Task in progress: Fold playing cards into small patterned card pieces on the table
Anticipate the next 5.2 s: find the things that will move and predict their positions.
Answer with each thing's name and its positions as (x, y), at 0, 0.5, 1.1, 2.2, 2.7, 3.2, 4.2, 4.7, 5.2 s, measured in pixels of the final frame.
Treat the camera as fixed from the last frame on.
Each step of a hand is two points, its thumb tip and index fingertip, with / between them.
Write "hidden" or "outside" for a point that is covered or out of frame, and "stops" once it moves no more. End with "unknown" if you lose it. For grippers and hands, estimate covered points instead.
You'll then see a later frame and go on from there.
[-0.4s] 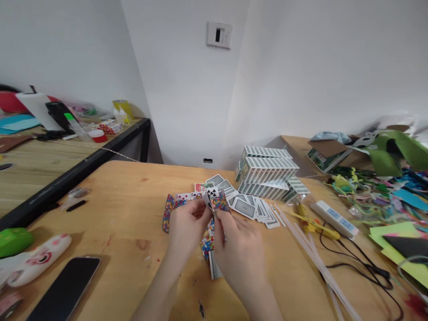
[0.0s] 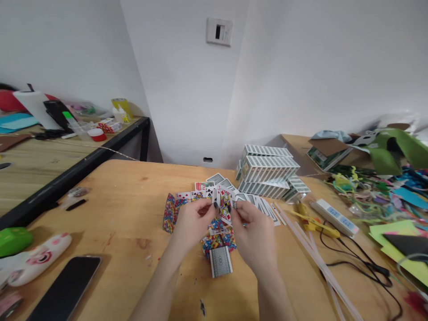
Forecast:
jack of diamonds playing card: (225, 205) (221, 202) (217, 201) (223, 209) (221, 207) (223, 213) (212, 211) (217, 209) (226, 214)
left hand: (214, 208)/(221, 207) (215, 209)/(221, 205) (210, 212)/(209, 217) (214, 204)/(212, 207) (212, 206)/(215, 210) (213, 206)/(214, 208) (203, 200)/(203, 206) (208, 200)/(210, 200) (220, 216)/(227, 210)
right hand: (232, 210)/(229, 217) (229, 211)/(228, 221) (222, 214)/(219, 223) (228, 210)/(232, 217) (231, 205)/(226, 190) (234, 204)/(228, 206) (221, 218)/(212, 221) (225, 203)/(222, 204) (232, 204)/(234, 207)

